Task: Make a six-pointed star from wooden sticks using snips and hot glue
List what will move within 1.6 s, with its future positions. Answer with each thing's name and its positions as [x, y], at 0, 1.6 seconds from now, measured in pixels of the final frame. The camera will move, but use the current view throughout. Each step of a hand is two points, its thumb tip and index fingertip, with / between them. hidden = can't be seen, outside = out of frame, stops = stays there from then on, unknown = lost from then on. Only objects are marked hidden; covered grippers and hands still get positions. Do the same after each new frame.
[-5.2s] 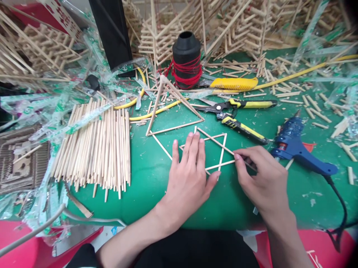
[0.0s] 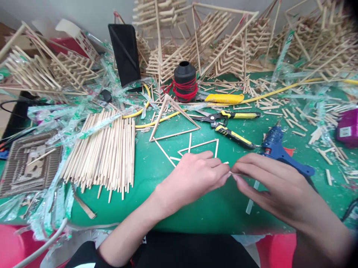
thin wooden stick: [230, 173] [201, 120]
yellow and black snips: [222, 121] [265, 110]
left hand: [231, 175]/[220, 174] [190, 135]/[197, 139]
right hand: [235, 177]/[233, 175] [241, 136]/[248, 142]

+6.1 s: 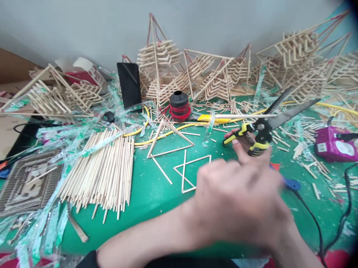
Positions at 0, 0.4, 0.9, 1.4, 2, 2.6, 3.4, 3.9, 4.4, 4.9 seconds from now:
thin wooden stick: [245, 116] [203, 120] [191, 123] [215, 117] [310, 39] [248, 93] [243, 102] [237, 105] [222, 64] [181, 156]
yellow and black snips: [261, 131] [236, 129] [226, 128] [240, 130] [224, 137] [207, 144] [203, 142] [205, 141] [220, 149] [225, 126]
left hand: [269, 174]/[264, 187] [261, 146]/[242, 136] [258, 141]/[234, 131] [212, 112]/[214, 115] [318, 57]/[314, 84] [245, 93]/[239, 98] [252, 99]/[238, 106] [237, 109]/[235, 119] [230, 65]/[241, 81] [196, 143]/[185, 139]
right hand: [230, 140]/[225, 136] [227, 155]/[221, 149] [220, 155]/[212, 146] [219, 148]/[221, 143] unknown

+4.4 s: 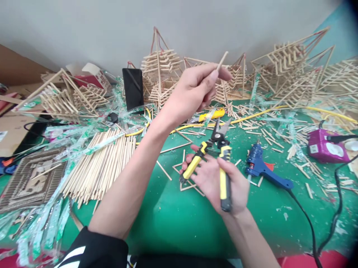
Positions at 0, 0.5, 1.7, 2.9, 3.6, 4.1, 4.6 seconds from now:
thin wooden stick: [216, 71] [179, 152] [196, 174] [189, 181] [192, 180] stops
yellow and black snips: [215, 147] [222, 127] [221, 131] stops
left hand: [223, 72]/[233, 85] [193, 140]/[184, 137] [199, 176]/[194, 173] [175, 182]/[178, 180] [176, 181]/[178, 180] [174, 184]/[173, 176] [172, 182]/[169, 182]
right hand: [216, 157]/[195, 148] [216, 140]/[236, 128] [206, 196]/[196, 183] [210, 182]/[204, 176] [211, 182]/[207, 179] [213, 182]/[209, 173] [214, 183]/[211, 174]

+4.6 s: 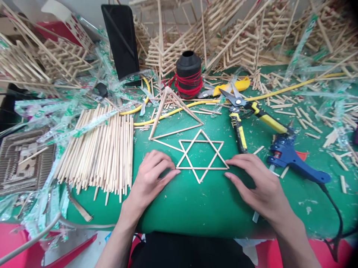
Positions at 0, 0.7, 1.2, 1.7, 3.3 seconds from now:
thin wooden stick: [202, 168] [206, 169] [203, 169] [203, 169] [209, 169]
thin wooden stick: [167, 146] [167, 146] [166, 144] [171, 146] [153, 155]
left hand: [178, 170]/[175, 170] [197, 171]/[196, 170] [188, 163]/[197, 143] [173, 156]/[179, 143] [205, 170]/[203, 169]
right hand: [228, 173]/[226, 164] [292, 167]/[290, 150] [238, 175]/[231, 156] [215, 164]/[210, 145] [299, 172]/[311, 144]

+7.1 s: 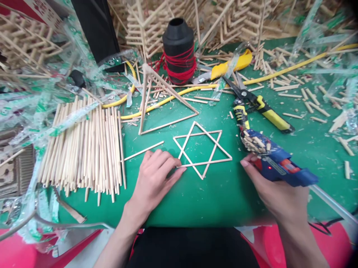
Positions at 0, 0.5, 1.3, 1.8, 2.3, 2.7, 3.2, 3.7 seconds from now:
thin wooden stick: [204, 163] [203, 163] [205, 163] [204, 162] [199, 152] [196, 149] stops
blue hot glue gun: [274, 161] [272, 184] [258, 202] [257, 202] [253, 200] [247, 203] [247, 204] [244, 205]
left hand: [183, 166]/[179, 169] [187, 167]/[185, 164] [191, 163]/[188, 165] [190, 163]/[188, 166] [185, 158]/[184, 162] [184, 155]/[181, 163] stops
right hand: [242, 156]/[248, 158] [243, 176]/[247, 182] [241, 199]/[244, 199] [240, 200]/[243, 199] [237, 195]/[241, 195] [238, 199]/[239, 196] [243, 200]/[240, 197] [243, 199]/[241, 200]

